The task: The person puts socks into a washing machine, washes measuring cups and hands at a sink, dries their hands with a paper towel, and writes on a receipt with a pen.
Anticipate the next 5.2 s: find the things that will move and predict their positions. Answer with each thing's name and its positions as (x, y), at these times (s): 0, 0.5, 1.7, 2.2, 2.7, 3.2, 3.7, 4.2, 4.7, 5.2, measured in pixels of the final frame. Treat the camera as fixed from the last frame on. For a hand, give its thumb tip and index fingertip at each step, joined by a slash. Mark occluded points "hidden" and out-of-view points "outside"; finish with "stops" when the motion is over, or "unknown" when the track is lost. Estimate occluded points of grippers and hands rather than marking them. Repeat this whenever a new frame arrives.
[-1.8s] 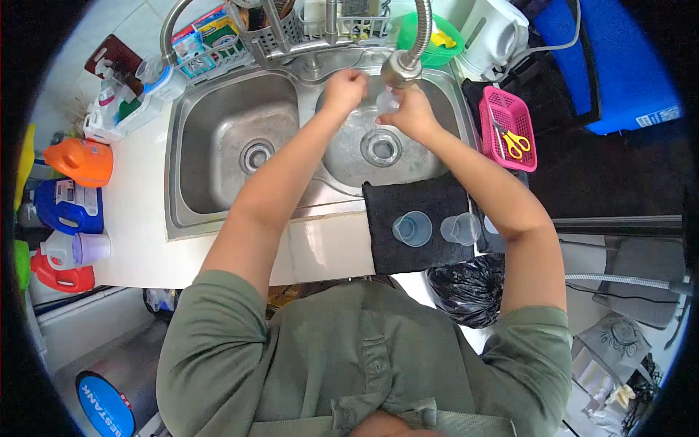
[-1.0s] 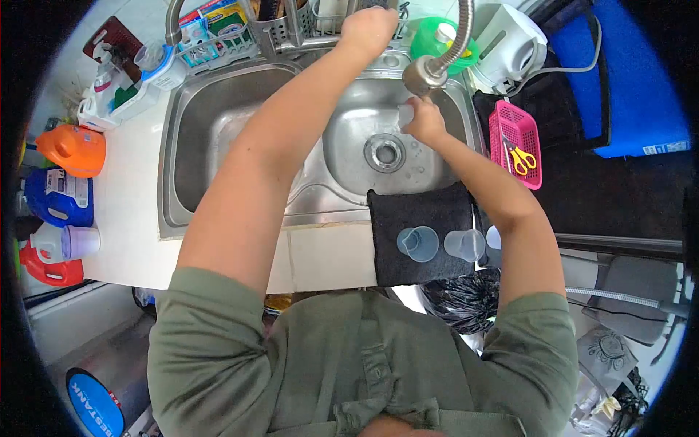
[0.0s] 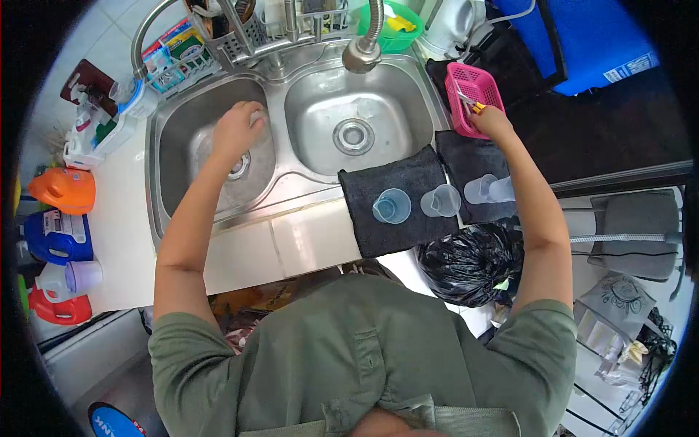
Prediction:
thin metal utensil: (465, 99) (483, 103) (384, 90) hidden hidden hidden hidden hidden hidden hidden
left hand: (262, 120)/(259, 108) (244, 138)/(241, 129) (210, 145)/(200, 141) (177, 128)/(202, 109) (207, 127)/(202, 109) (578, 339)/(593, 334) (551, 396)/(556, 397) (520, 433)/(521, 434) (492, 399)/(492, 396) (494, 384)/(494, 382)
right hand: (472, 118)/(480, 116) (505, 109)/(512, 107) (409, 69)/(406, 65) (259, 134)/(238, 113) (373, 249)/(380, 185) (541, 380)/(541, 371) outside outside (486, 436)/(489, 434) (480, 428)/(482, 424)

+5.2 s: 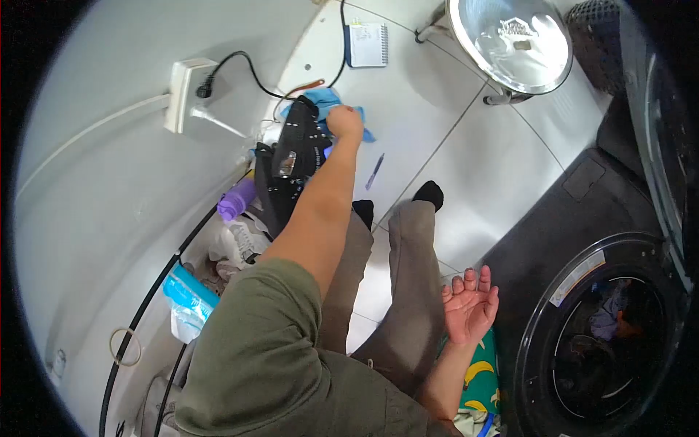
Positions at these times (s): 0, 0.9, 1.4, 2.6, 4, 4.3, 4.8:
blue cloth: (333, 109) (345, 120) (345, 119) (342, 138) stops
white paper towel: hidden hidden hidden (180, 321) (195, 331) (179, 324) (214, 416)
left hand: (352, 116)/(348, 115) (317, 95)/(306, 88) (340, 93)/(341, 88) (191, 331)/(178, 328) (204, 309)/(192, 301) (189, 329)/(183, 327) (221, 416)/(219, 417)
right hand: (497, 289)/(487, 268) (372, 137)/(381, 130) (359, 126)/(364, 129) (422, 385)/(404, 374) (390, 395)/(380, 382) (379, 403)/(373, 385) outside/(256, 430)

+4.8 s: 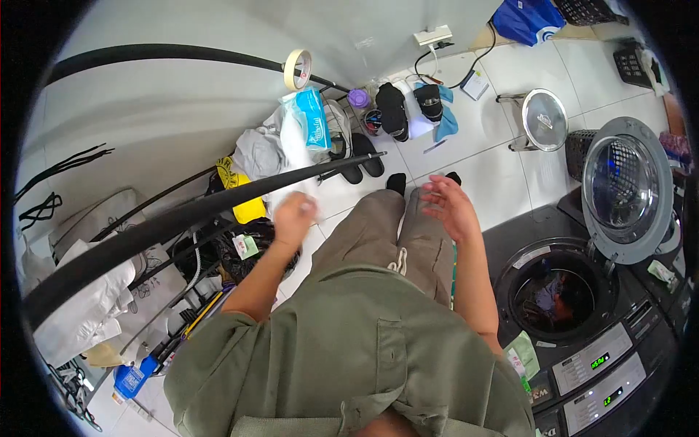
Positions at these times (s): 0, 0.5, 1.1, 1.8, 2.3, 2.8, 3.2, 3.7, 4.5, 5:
white paper towel: (297, 203) (458, 205) (590, 281) (407, 407) (343, 436) (288, 384) (301, 410) hidden hidden hidden
left hand: (314, 202)/(306, 205) (506, 147)/(505, 132) (609, 233)/(611, 252) (459, 402)/(443, 402) outside/(346, 432) (323, 433)/(325, 427) (330, 413)/(332, 406) (325, 350)/(329, 343) outside (539, 372)/(555, 365)
right hand: (444, 183)/(435, 177) (504, 166)/(477, 144) (623, 278)/(625, 249) outside (341, 436)/outside (287, 388)/(291, 384) (300, 411)/(300, 408) (299, 389)/(301, 386) outside (524, 386)/(535, 382)

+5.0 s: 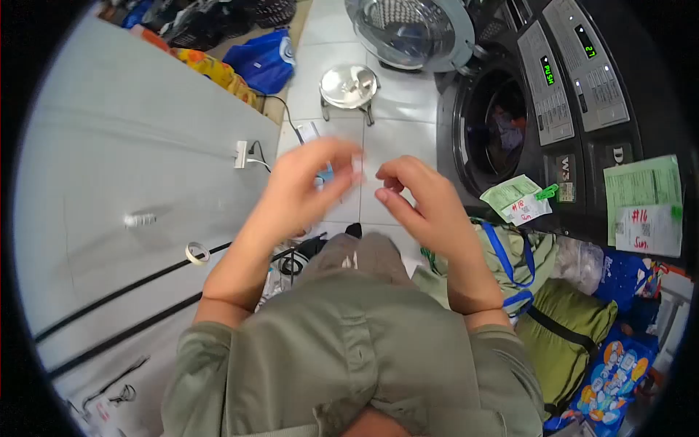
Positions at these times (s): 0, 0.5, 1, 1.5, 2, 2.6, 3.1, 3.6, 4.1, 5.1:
purple pen: hidden hidden hidden (350, 198) (342, 197) (354, 234) (365, 214) (445, 216) (491, 209) (475, 223)
left hand: (355, 187)/(351, 165) (362, 117)/(364, 116) (413, 54)/(409, 58) (395, 129)/(397, 132) (350, 103)/(347, 110) (382, 157)/(386, 165) (472, 177)/(476, 181) (523, 169)/(525, 173) (522, 168)/(531, 166) (519, 168)/(530, 173)
right hand: (390, 207)/(395, 189) (426, 186)/(427, 180) (394, 122)/(397, 118) (332, 172)/(331, 172) (342, 192)/(339, 193) (359, 231)/(359, 232) (381, 204)/(381, 203) (463, 191)/(465, 194) (512, 177)/(507, 181) (502, 194)/(498, 200)

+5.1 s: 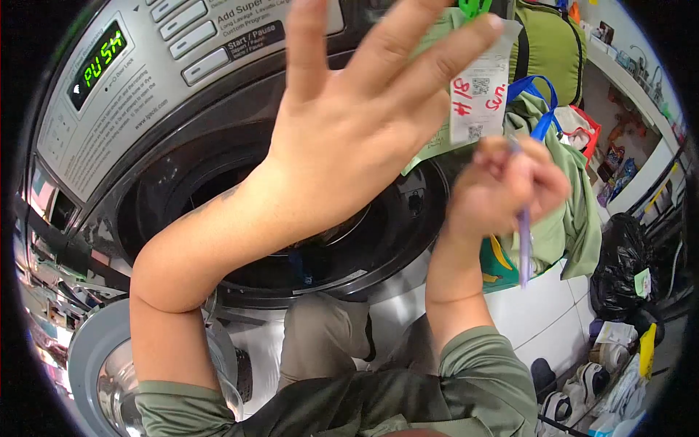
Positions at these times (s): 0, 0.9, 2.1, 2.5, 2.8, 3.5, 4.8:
purple pen: (523, 216) (484, 186) (487, 185) (463, 192) (484, 190) (541, 112) (480, 192)
white paper slip with red writing: (481, 87) (486, 22) (491, 20) (487, 21) (486, 22) hidden hidden
left hand: (408, 128)/(439, 68) (393, 125)/(447, 60) (410, 124)/(461, 63) (416, 121)/(467, 63) (416, 120)/(467, 62) (402, 106)/(449, 53) unknown
right hand: (519, 156)/(536, 163) (458, 114)/(476, 128) (461, 104)/(479, 121) (447, 114)/(464, 128) (461, 119)/(477, 132) (520, 113)/(517, 110) (453, 114)/(469, 129)

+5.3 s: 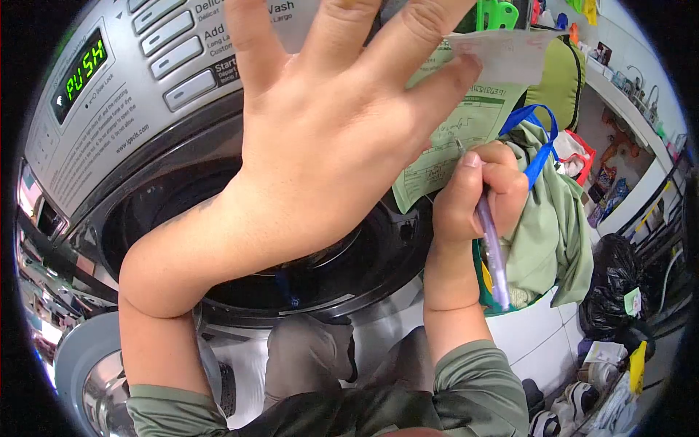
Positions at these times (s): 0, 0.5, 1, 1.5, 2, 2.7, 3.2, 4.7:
purple pen: (486, 226) (488, 226) (489, 225) (491, 224) (533, 225) (497, 221) (495, 219) (492, 223)
right hand: (463, 150)/(478, 170) (467, 152)/(479, 170) (474, 152)/(486, 169) (473, 148)/(488, 165) (540, 165)/(552, 180) (487, 162)/(497, 175) stops

